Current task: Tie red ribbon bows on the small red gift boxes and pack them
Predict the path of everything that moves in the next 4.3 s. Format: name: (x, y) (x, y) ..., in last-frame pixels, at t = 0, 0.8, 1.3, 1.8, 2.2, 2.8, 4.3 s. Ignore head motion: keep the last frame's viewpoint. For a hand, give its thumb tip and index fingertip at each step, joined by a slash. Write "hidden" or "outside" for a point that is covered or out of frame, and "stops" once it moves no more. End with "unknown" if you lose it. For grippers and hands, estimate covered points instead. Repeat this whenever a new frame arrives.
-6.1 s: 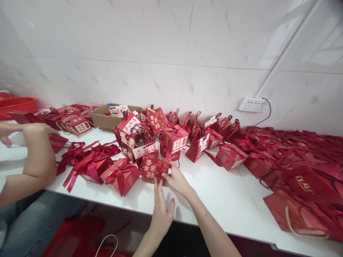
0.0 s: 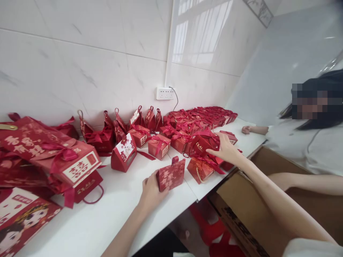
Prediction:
red floral gift box with tab: (171, 176) (167, 171) (140, 160) (132, 156) stops
red ribbon box with red rope handles: (205, 145) (225, 134) (201, 148) (182, 176) (170, 189) (181, 201) (177, 198)
left hand: (165, 186)/(161, 171) (161, 183)/(154, 168) (137, 172)/(126, 163) (141, 194)/(138, 172) (154, 207)/(141, 179) (120, 194)/(148, 182) (164, 185)/(162, 199)
right hand: (206, 150)/(212, 134) (229, 137)/(237, 131) (199, 157)/(204, 146) (201, 173)/(191, 160) (186, 172)/(174, 175) (191, 216)/(194, 170) (189, 191)/(193, 200)

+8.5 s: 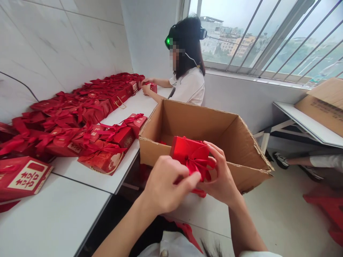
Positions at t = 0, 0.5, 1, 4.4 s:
red ribbon box with red rope handles: (190, 157) (203, 122) (187, 127) hidden
left hand: (192, 179)/(201, 180) (168, 145)/(164, 144) (172, 151)/(164, 148) unknown
right hand: (194, 175)/(205, 146) (200, 134)/(208, 113) (197, 121)/(191, 126) (144, 145)/(140, 140)

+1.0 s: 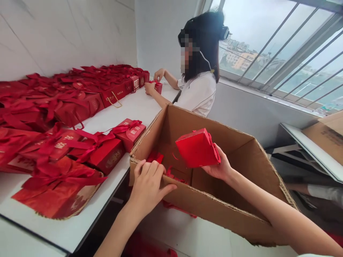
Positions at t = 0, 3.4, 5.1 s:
right hand: (211, 144)/(202, 149) (136, 165)/(132, 156) (136, 163)/(129, 159)

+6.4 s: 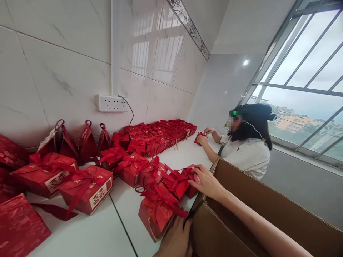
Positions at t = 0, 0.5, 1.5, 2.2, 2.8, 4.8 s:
small red ribbon box with gold characters: (192, 180) (192, 181) (212, 190) outside outside hidden
left hand: (188, 246)/(191, 221) (186, 241)/(191, 221) (192, 232)/(198, 223) outside outside unknown
right hand: (190, 180)/(189, 173) (189, 181)/(191, 170) (223, 198)/(223, 164) outside outside unknown

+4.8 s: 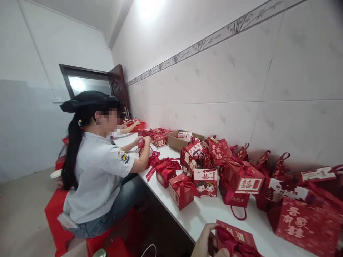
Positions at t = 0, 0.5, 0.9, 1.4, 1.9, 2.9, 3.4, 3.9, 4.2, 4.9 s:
small red ribbon box with gold characters: (236, 243) (250, 256) (250, 256) (250, 256) (252, 256) outside outside outside outside outside
left hand: (231, 253)/(223, 228) outside/(227, 256) outside outside (239, 236)/(231, 229) (268, 249)/outside outside outside (267, 242)/(257, 252) (272, 242)/(260, 244)

